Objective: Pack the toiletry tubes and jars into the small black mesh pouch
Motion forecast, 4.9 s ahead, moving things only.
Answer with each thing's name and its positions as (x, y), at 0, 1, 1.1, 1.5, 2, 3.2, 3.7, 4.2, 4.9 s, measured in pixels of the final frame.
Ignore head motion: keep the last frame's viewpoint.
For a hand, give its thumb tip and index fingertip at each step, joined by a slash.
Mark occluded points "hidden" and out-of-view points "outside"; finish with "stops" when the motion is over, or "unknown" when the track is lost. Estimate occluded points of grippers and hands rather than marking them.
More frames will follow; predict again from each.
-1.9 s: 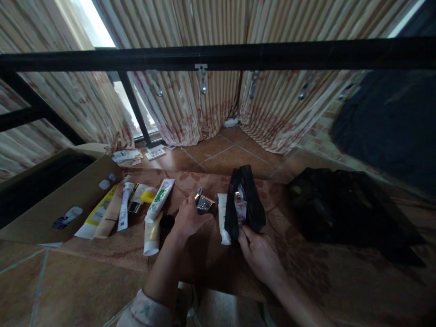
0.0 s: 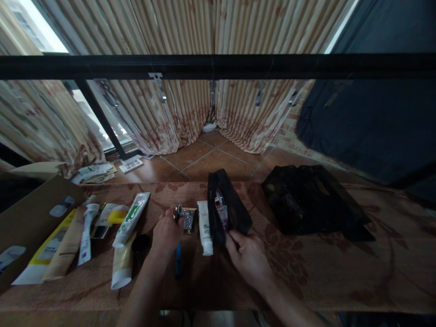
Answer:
glittery square compact: (187, 219) (190, 220) (190, 220) (190, 220) (191, 216) hidden (154, 192) (110, 213) (106, 223)
left hand: (180, 218)/(178, 215) (188, 219)/(183, 219) (184, 217)/(181, 219) (167, 213)/(163, 212) (196, 225)/(185, 210) unknown

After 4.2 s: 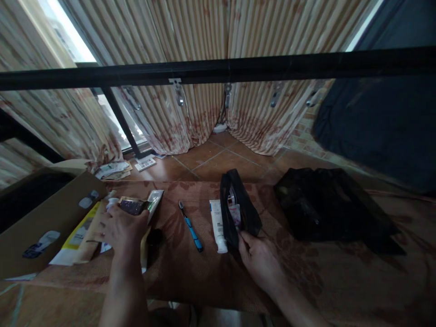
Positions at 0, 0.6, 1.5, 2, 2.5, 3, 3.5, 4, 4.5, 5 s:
glittery square compact: (131, 206) (128, 218) (121, 243) stops
blue toothbrush: (191, 227) (191, 227) (195, 226) (211, 215) stops
small round dark jar: (156, 237) (156, 237) (190, 221) (207, 214) (205, 215) stops
white and green toothpaste tube: (153, 202) (153, 202) (153, 202) (153, 202) (153, 202) (148, 205) (155, 207) (166, 212) (164, 209) (164, 209)
beige tube with white cap: (144, 253) (144, 253) (144, 253) (144, 253) (144, 253) (144, 253) (144, 253) (144, 253) (148, 255) (138, 225)
left hand: (147, 208)/(119, 205) (157, 220)/(143, 213) (186, 225)/(188, 214) (207, 223)/(207, 201) unknown

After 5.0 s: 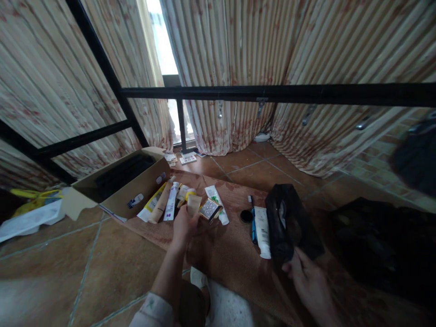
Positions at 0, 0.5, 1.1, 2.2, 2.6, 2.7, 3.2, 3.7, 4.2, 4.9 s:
small yellow-lidded jar: (191, 193) (191, 193) hidden (196, 194) (193, 191) (192, 191) (191, 193) (197, 201) stops
left hand: (197, 213)/(190, 208) (201, 208)/(199, 207) unknown
right hand: (290, 254)/(282, 256) (294, 269)/(288, 271) (280, 266)/(281, 258) (277, 261)/(276, 260) stops

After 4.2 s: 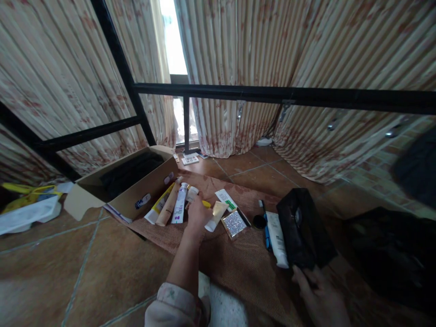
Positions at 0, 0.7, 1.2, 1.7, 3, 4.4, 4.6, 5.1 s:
cream bottle with dark metallic cap: (191, 196) (191, 196) (191, 196) (191, 196) (219, 209) (224, 222) stops
left hand: (208, 209)/(202, 200) (208, 207)/(202, 197) (207, 209)/(204, 205) (211, 199)/(206, 202) (218, 213)/(215, 216) (224, 199)/(225, 199) (225, 200)/(226, 201) (216, 191)/(216, 195)
right hand: (296, 272)/(295, 271) (296, 273)/(294, 272) (295, 273)/(293, 272) (294, 272)/(294, 270) (295, 269)/(292, 263) (294, 270)/(292, 269) (293, 270)/(293, 269) (298, 268)/(293, 263)

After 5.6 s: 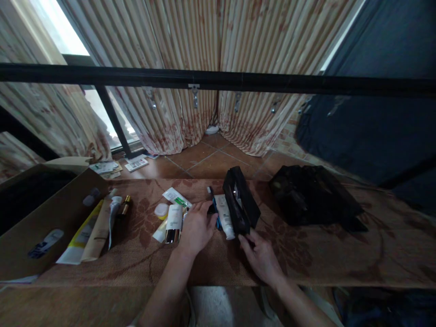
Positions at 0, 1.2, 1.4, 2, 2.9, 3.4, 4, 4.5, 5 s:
small black mesh pouch: (240, 201) (249, 202) (252, 207) (254, 202) (262, 214) (260, 212) (260, 213) (260, 212) (260, 209)
blue toothbrush: (215, 209) (223, 209) (225, 213) (227, 213) (227, 210) (221, 209) (220, 210) (257, 220) (257, 220)
white tube with printed text: (225, 216) (234, 224) (237, 228) (244, 230) (244, 232) (241, 234) (240, 234) (257, 226) (257, 226)
left hand: (216, 215)/(216, 204) (236, 228)/(230, 214) (241, 231)/(232, 216) (245, 226)/(234, 215) (234, 223)/(232, 212) (237, 229)/(232, 218) (236, 230)/(232, 219) (227, 210)/(225, 203) (226, 205)/(224, 200)
right hand: (242, 237)/(237, 233) (251, 240)/(244, 230) (259, 241)/(254, 229) (273, 207)/(284, 196) (276, 215)/(276, 208) (276, 215)/(275, 210) (274, 215)/(272, 211) (275, 208)/(273, 205) (277, 206)/(274, 203)

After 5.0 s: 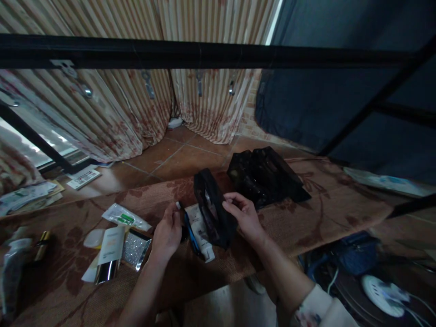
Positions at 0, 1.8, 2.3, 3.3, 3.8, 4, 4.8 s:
small round dark jar: (184, 233) (184, 233) (184, 235) (189, 221) (187, 220) (184, 216) (182, 216)
left hand: (178, 212)/(178, 206) (178, 216)/(178, 208) (189, 242)/(187, 226) (182, 216)/(194, 208) (181, 221)/(196, 206) (178, 213)/(192, 203) (178, 210)/(189, 205)

